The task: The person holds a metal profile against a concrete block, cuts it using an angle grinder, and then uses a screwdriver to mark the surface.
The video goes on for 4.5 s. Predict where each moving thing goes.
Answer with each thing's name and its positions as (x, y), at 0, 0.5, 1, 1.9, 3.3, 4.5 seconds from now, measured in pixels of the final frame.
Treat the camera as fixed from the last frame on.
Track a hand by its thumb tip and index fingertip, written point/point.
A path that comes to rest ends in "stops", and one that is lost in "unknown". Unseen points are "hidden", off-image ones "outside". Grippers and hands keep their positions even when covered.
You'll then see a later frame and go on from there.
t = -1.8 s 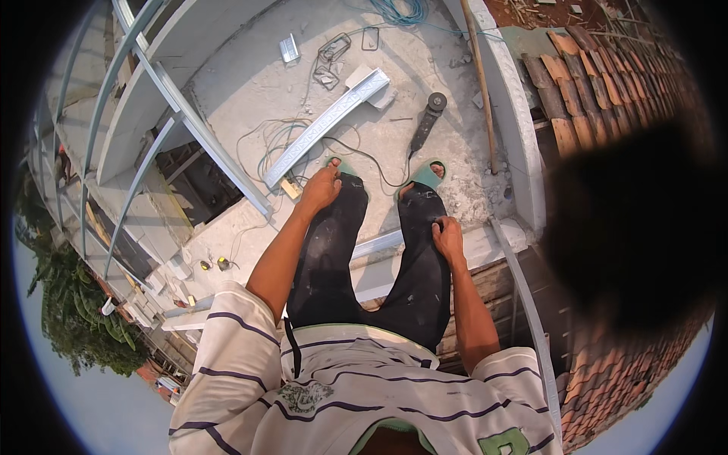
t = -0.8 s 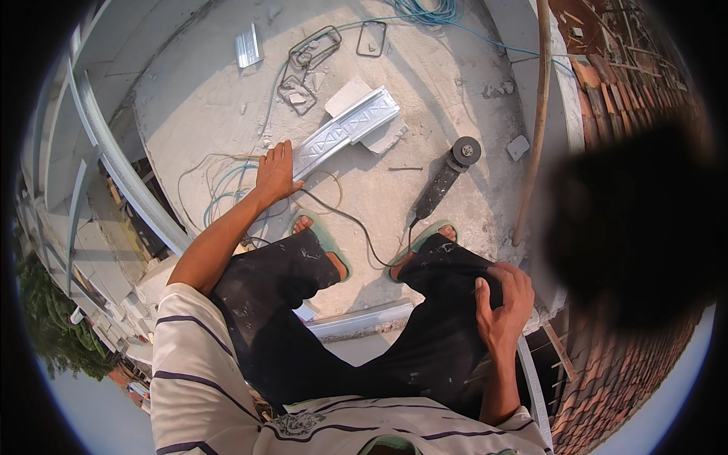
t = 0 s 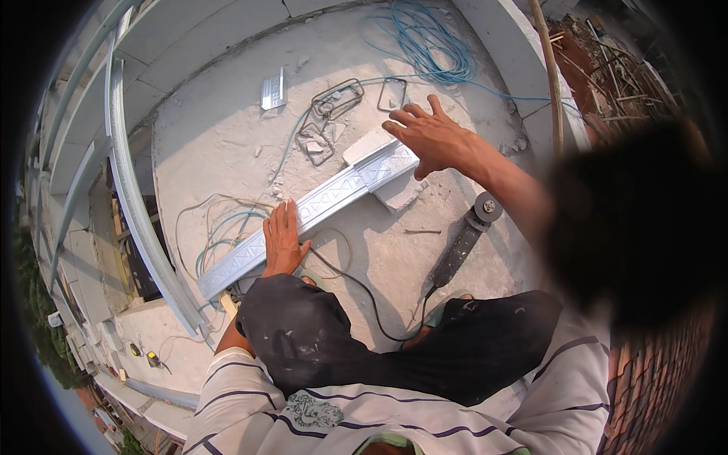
long silver metal channel: (309, 209) (292, 221) (303, 221) (298, 211) stops
short silver metal channel offcut: (386, 165) (374, 171) (431, 112) (385, 147) (365, 152) (370, 150)
left hand: (307, 244)/(291, 201) (301, 236)/(292, 200) (301, 247)/(305, 215) (306, 227)/(292, 188) (295, 228)/(284, 192) (301, 224)/(289, 188)
right hand: (421, 174)/(390, 126) (397, 178)/(371, 146) (449, 138)/(434, 86) (406, 148)/(378, 129) (384, 161)/(359, 134) (392, 160)/(364, 131)

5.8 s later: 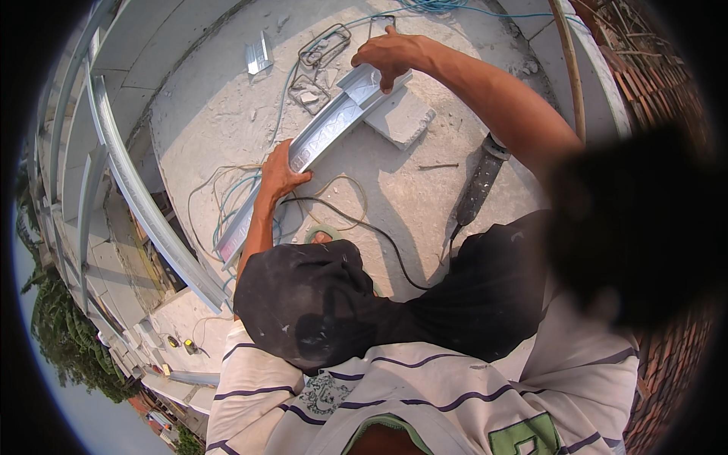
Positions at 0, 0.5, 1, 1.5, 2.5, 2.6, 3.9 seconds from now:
long silver metal channel: (297, 159) (295, 160) (304, 151) (304, 151) (302, 151) (301, 153) (309, 140)
short silver metal channel offcut: (364, 84) (363, 85) (352, 87) (345, 89) (347, 84) (345, 85) (354, 86)
left hand: (309, 175)/(292, 140) (308, 177)/(291, 140) (340, 129)/(317, 105) (349, 124)/(320, 103) (348, 112)/(328, 109) (347, 112)/(328, 109) (344, 120)/(316, 108)
right hand: (391, 89)/(356, 64) (389, 89)/(354, 66) (385, 92)/(363, 72) (383, 93)/(365, 74) (384, 89)/(361, 69) (384, 89)/(361, 70) (387, 17)/(388, 12)

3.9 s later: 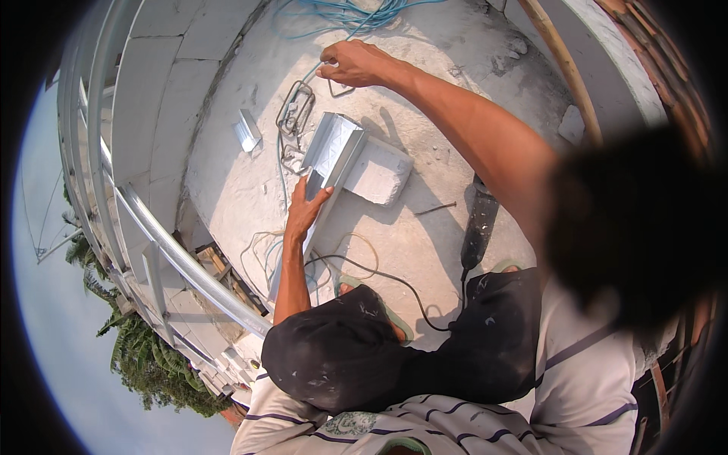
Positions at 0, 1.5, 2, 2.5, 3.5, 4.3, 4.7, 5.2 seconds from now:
long silver metal channel: (307, 213) (310, 225) (317, 226) (313, 228) (325, 198) (340, 192) stops
short silver metal channel offcut: (333, 144) (394, 155) (285, 165) (257, 176) stops
left hand: (330, 188)/(309, 175) (348, 174)/(325, 162) (357, 175)/(333, 158) (354, 177)/(329, 170) (384, 148)/(349, 141) (381, 142)/(345, 131) (385, 144)/(348, 132) (388, 143)/(353, 133)
right hand: (319, 74)/(326, 61) (408, 186)/(363, 139) (294, 170)/(272, 163) (312, 163)/(285, 154) (511, 232)/(520, 213) (497, 219)/(503, 200) (489, 218)/(499, 200) (488, 222)/(498, 204)

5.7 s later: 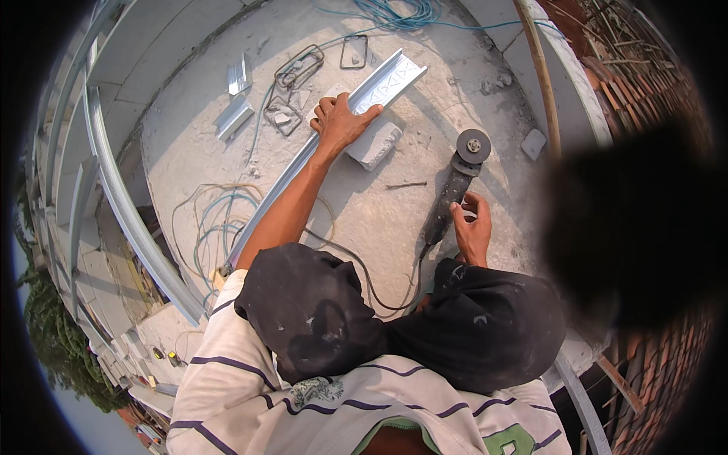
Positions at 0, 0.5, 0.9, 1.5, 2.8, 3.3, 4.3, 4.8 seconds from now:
thin dark metal nail: (406, 184) (406, 184) (403, 185) (402, 114) (387, 106) (409, 136) (389, 108) (392, 113)
right hand: (454, 204)/(468, 193) (459, 193)/(476, 185) (421, 184)/(419, 175) (407, 124)/(413, 124) (402, 117)/(394, 110) (419, 141)/(420, 140) (399, 119)/(397, 116) (398, 125)/(399, 123)

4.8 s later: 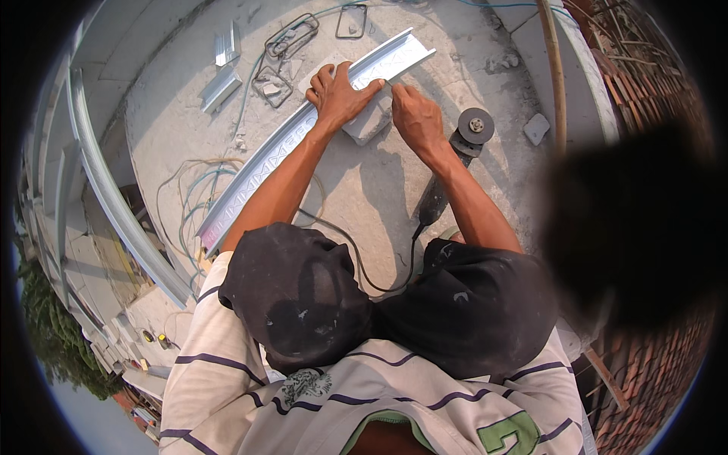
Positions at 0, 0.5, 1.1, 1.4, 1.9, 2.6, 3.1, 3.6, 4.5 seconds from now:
thin dark metal nail: (391, 85) (406, 118) (401, 171) stops
black corded angle grinder: (452, 168) (452, 168) (452, 168) (453, 169) (438, 161) (434, 178) (445, 175) (445, 167) (467, 117)
left hand: (383, 87)/(346, 66) (385, 87)/(350, 67) (385, 87)/(349, 65) (376, 82)/(341, 62) (432, 212)/(419, 177) (414, 217)/(429, 185) (413, 212)/(429, 193) (395, 219)/(401, 188) (288, 179)/(275, 138)
right hand: (397, 98)/(397, 97) (407, 125)/(412, 127) (442, 174)/(467, 164) (441, 158)/(464, 160) (447, 147)/(447, 145) (492, 153)/(481, 155) (485, 153)/(475, 156) (478, 149)/(472, 152) (467, 132)/(474, 128)

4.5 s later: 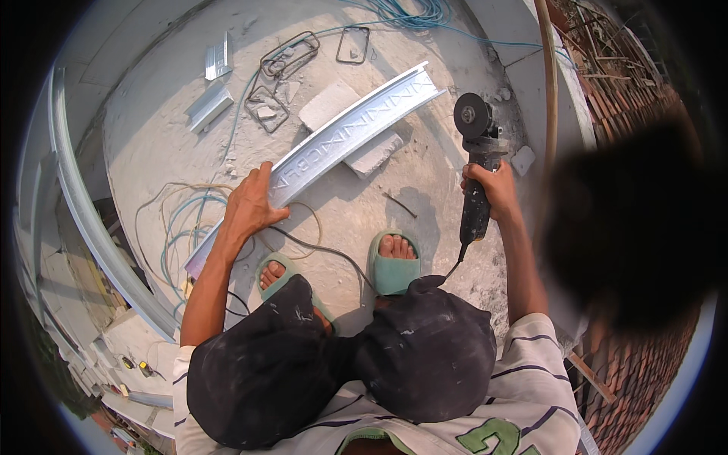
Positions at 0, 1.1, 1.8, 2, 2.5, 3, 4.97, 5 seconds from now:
black corded angle grinder: (481, 166) (451, 158) stops
right hand: (466, 169)/(471, 165) (439, 164)/(443, 155) (439, 164)/(445, 158) (438, 164)/(444, 158) (437, 165)/(445, 155) stops

